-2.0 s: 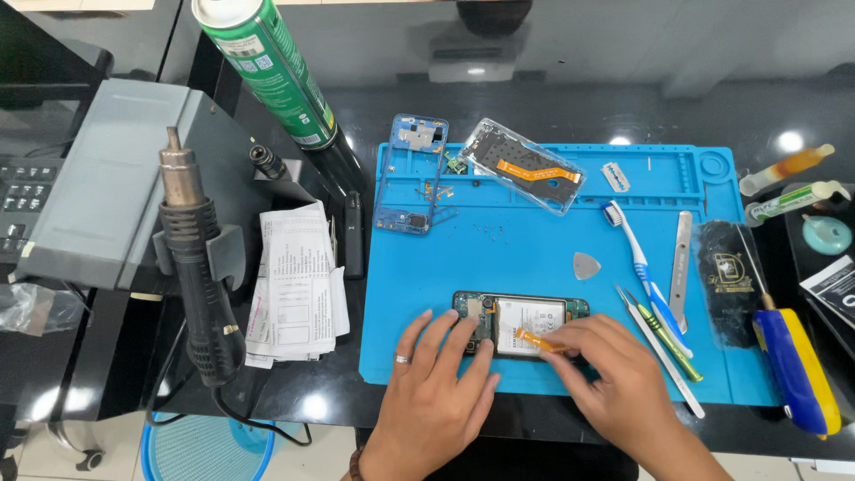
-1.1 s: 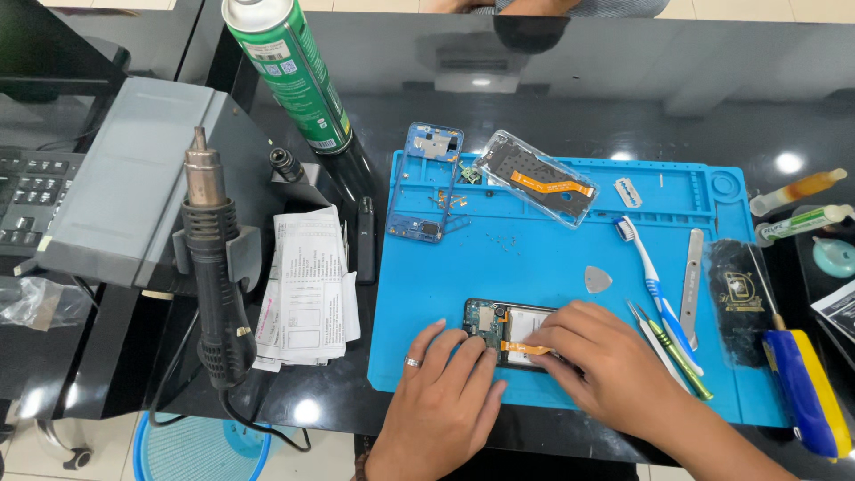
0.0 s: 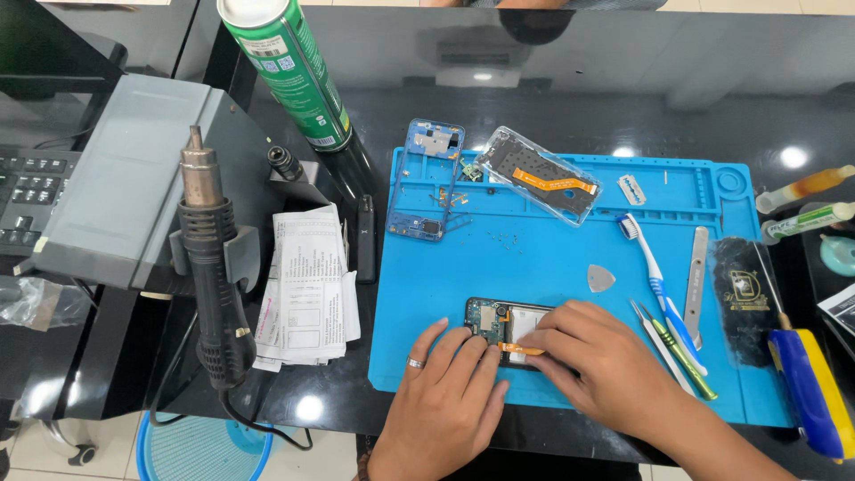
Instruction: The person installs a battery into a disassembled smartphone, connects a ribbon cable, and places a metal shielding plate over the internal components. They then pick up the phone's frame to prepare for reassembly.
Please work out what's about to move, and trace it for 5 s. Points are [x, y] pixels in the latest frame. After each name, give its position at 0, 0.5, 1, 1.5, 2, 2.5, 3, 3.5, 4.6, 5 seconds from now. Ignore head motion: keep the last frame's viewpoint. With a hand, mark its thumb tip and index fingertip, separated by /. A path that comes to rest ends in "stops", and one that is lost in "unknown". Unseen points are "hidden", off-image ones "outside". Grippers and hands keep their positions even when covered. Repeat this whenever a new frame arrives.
narrow orange ribbon cable: [530, 351] [534, 352] [538, 354] [559, 344] [565, 353] [561, 355] [563, 356] [560, 356] [538, 362] [538, 362]
left hand: [508, 381]/[499, 353] [512, 380]/[508, 350] [519, 388]/[509, 355] [538, 380]/[535, 330] [553, 378]/[563, 320] [547, 376]/[562, 327] [548, 375]/[562, 328] [546, 375]/[561, 328] [504, 348]/[474, 281] [503, 351]/[481, 287]
right hand: [526, 361]/[517, 348] [527, 360]/[521, 349] [531, 364]/[527, 345] [630, 374]/[640, 337] [611, 357]/[632, 300] [599, 345]/[589, 310] [598, 343]/[587, 318] [599, 342]/[587, 319] [610, 307]/[607, 258] [569, 185]/[571, 168]

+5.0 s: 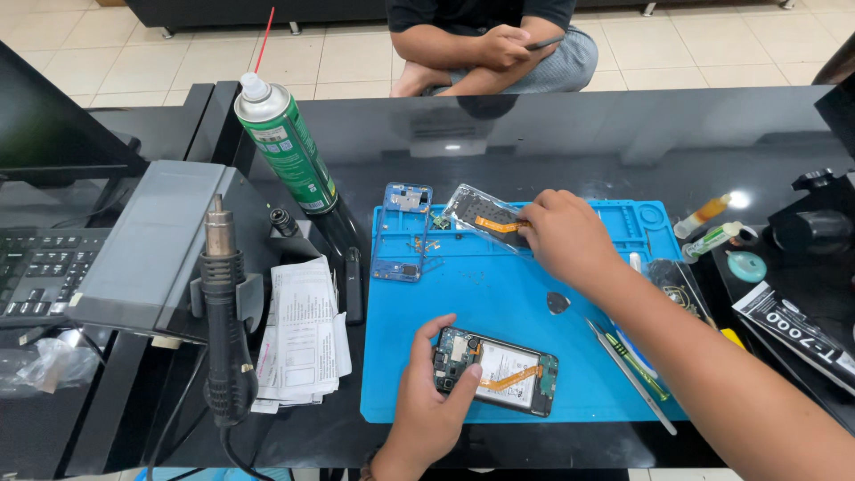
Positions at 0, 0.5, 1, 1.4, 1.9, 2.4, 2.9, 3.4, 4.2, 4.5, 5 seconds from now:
disassembled smartphone with white battery: [496, 371] [496, 371] [496, 372] [496, 372] [494, 368] [493, 369] [493, 369] [491, 372] [479, 362] stops
wide orange ribbon cable: [505, 227] [506, 225] [505, 221] [514, 260] [504, 360] [503, 359] [504, 359] [503, 364] [496, 351] stops
left hand: [475, 362]/[454, 314] [476, 358]/[457, 314] [477, 357]/[458, 312] [466, 354]/[459, 319] [458, 349]/[465, 318] [468, 346]/[466, 314] [470, 347]/[466, 314] [471, 350]/[466, 321] [451, 341]/[437, 312] [452, 344]/[436, 316] [451, 348]/[434, 319]
right hand: [521, 228]/[521, 214] [522, 228]/[523, 221] [528, 224]/[533, 231] [541, 274]/[541, 271] [536, 366]/[538, 356] [534, 366]/[535, 355] [534, 368]/[534, 357] [534, 371]/[530, 360] [552, 344]/[530, 328] [540, 343]/[526, 325] [540, 339]/[525, 325]

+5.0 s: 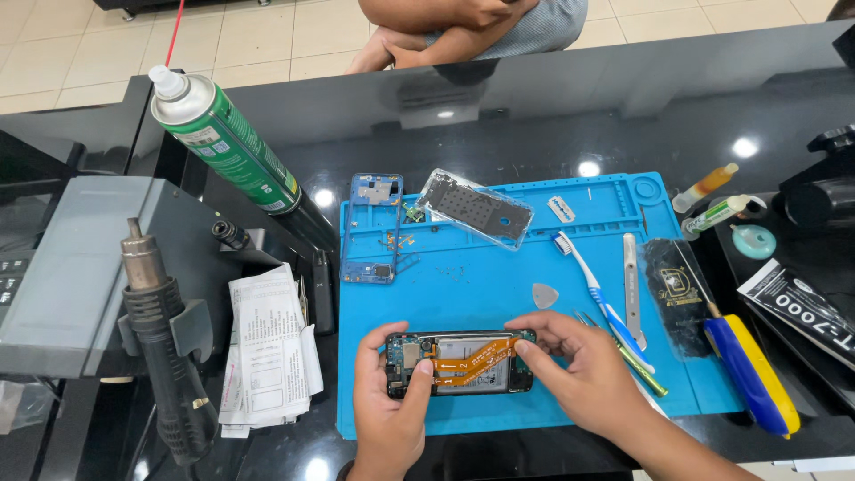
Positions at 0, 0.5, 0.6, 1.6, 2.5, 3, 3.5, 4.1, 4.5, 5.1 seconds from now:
left hand: [425, 361]/[406, 327] [425, 360]/[407, 329] [425, 360]/[407, 329] [428, 362]/[411, 330] [431, 358]/[423, 326] [425, 360]/[420, 327] [426, 375]/[411, 340] [465, 419]/[407, 344] [474, 410]/[436, 346] [527, 394]/[509, 344]
right hand: [523, 342]/[508, 325] [523, 340]/[506, 330] [523, 340]/[507, 333] [524, 342]/[505, 337] [531, 340]/[517, 329] [528, 338]/[512, 328] [516, 415]/[518, 320] [509, 412]/[511, 334] [517, 409]/[516, 349] [520, 396]/[517, 349]

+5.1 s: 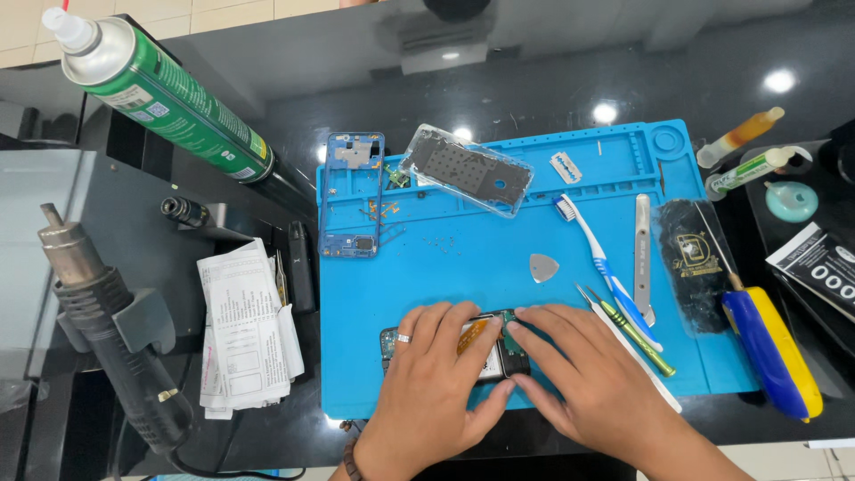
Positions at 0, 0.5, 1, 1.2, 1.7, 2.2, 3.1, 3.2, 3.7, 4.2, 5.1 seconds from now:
blue phone frame: [353, 195] [353, 195] [353, 195] [353, 195] [353, 195] [353, 195] [353, 195] [353, 195] [353, 195] [348, 194] [418, 340]
left hand: [516, 380]/[498, 324] [500, 383]/[484, 331] [398, 398]/[384, 362] [394, 397]/[383, 367] [383, 395]/[383, 376] [387, 388]/[385, 359] [377, 400]/[380, 369] [374, 402]/[377, 369] [360, 407]/[360, 379] [363, 407]/[360, 380] [340, 341]/[340, 258]
right hand: [510, 379]/[507, 329] [506, 381]/[505, 340] [510, 389]/[501, 336] [506, 388]/[501, 340] [507, 389]/[501, 337] [508, 390]/[503, 336] [503, 389]/[496, 336] [509, 380]/[503, 331] [388, 206]/[361, 208] [377, 201]/[344, 201] [449, 354]/[439, 358]

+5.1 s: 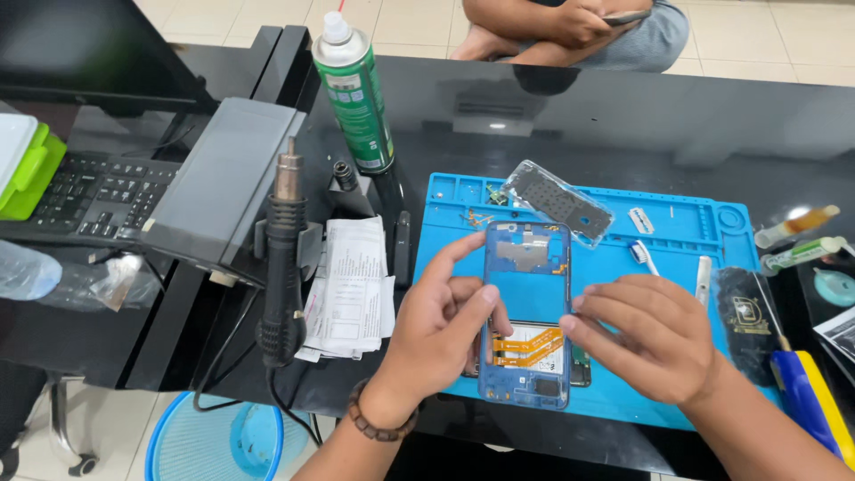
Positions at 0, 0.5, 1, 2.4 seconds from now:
blue phone frame: [526, 317] [562, 232] [555, 247] [564, 248]
left hand: [492, 288]/[488, 233] [551, 236]/[530, 197] [515, 232]/[503, 199] [495, 225]/[493, 225]
right hand: [572, 320]/[567, 318] [614, 264]/[604, 248] [628, 269]/[595, 259] [644, 247]/[572, 267]

